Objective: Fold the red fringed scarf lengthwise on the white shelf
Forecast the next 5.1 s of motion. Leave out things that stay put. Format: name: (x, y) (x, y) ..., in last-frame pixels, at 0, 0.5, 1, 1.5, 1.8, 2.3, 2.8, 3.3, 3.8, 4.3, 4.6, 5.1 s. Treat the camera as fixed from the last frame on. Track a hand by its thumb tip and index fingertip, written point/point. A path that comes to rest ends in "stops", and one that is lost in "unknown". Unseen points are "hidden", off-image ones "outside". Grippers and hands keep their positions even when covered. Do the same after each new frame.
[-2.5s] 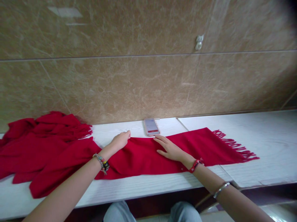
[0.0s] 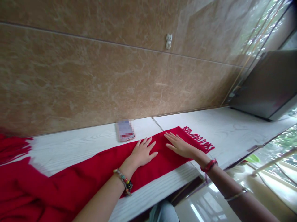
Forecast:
right hand: (166, 143)/(164, 133) (175, 138)/(174, 132) (175, 138)/(173, 136) (164, 140)/(163, 133) (165, 140)/(164, 132) (165, 141)/(163, 133) (167, 137)/(164, 130) (163, 146)/(158, 138) (159, 142)/(157, 134) (173, 132)/(171, 128) (162, 157)/(157, 145) (173, 141)/(169, 133)

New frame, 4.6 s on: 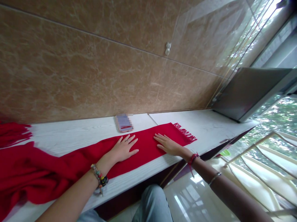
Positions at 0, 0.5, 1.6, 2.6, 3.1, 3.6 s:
red fringed scarf: (109, 155) (109, 155) (109, 155) (102, 164) (104, 164) hidden
left hand: (138, 151)/(138, 140) (138, 151)/(137, 140) (137, 152)/(135, 140) (109, 153)/(111, 142) (92, 146)/(93, 149) unknown
right hand: (158, 145)/(154, 136) (166, 133)/(163, 128) (147, 144)/(144, 135) (123, 144)/(121, 141) (118, 152)/(114, 145) (119, 152)/(114, 146)

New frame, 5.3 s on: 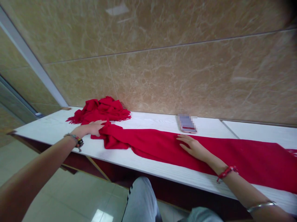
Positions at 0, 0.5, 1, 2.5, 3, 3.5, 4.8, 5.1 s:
red fringed scarf: hidden (161, 145) (161, 145) (155, 145) (154, 145) (151, 145) (161, 146) (161, 146)
right hand: (180, 145)/(175, 139) (170, 156)/(164, 147) (171, 155)/(164, 148) (137, 150)/(134, 143) (137, 150)/(133, 143) (137, 151)/(133, 139) (175, 157)/(168, 154) (177, 165)/(166, 159)

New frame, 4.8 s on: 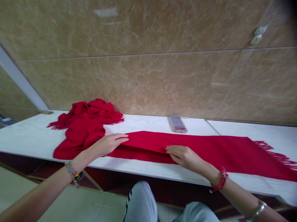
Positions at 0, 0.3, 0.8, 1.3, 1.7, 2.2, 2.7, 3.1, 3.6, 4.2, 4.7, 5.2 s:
left hand: (119, 142)/(128, 141) (120, 156)/(130, 155) (143, 147)/(146, 143) (151, 151)/(155, 144) unknown
right hand: (170, 156)/(164, 154) (173, 163)/(162, 159) (173, 169)/(162, 158) (180, 154)/(172, 142) (185, 150)/(181, 140) (226, 142)/(220, 133) (225, 141)/(219, 135) (226, 138)/(222, 130) (209, 146)/(204, 137) (197, 144)/(191, 135) (231, 142)/(226, 135) (198, 146)/(193, 136)

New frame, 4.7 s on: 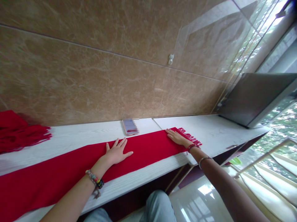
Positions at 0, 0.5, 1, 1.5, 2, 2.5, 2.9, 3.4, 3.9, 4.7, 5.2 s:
left hand: (133, 152)/(128, 140) (133, 152)/(127, 140) (132, 152)/(126, 141) (131, 152)/(126, 140) (131, 152)/(126, 140) (129, 150)/(126, 141) (129, 150)/(126, 140) (128, 149)/(127, 141) (123, 141)/(125, 137) (127, 149)/(129, 142) (122, 140)/(122, 141)
right hand: (168, 135)/(165, 131) (147, 147)/(143, 139) (159, 145)/(155, 142) (165, 139)/(161, 136) (165, 134)/(164, 136) (149, 150)/(146, 150) (157, 168)/(146, 153) (148, 158)/(142, 149) (139, 166)/(132, 154) unknown

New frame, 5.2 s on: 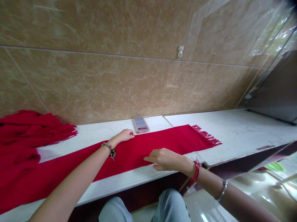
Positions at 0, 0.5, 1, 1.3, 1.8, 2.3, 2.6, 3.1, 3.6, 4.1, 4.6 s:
red fringed scarf: (125, 155) (126, 154) (128, 151) (136, 144) (164, 134) (166, 140) (167, 140) (159, 137) (150, 137) stops
left hand: (133, 137)/(133, 138) (134, 136)/(135, 137) (138, 131)/(137, 133) (150, 119)/(150, 120) (183, 111)/(184, 112) (187, 122)/(188, 123) (188, 123)/(188, 120) (169, 143)/(178, 140) (169, 136)/(172, 138) (168, 146)/(172, 148) (165, 142)/(169, 145)
right hand: (153, 164)/(144, 160) (149, 162)/(149, 162) (151, 155)/(151, 157) (168, 142)/(168, 145) (213, 126)/(213, 132) (213, 140)/(209, 143) (213, 139)/(206, 139) (213, 140)/(208, 140) (211, 137)/(207, 139) (213, 142)/(203, 137) (214, 142)/(208, 142)

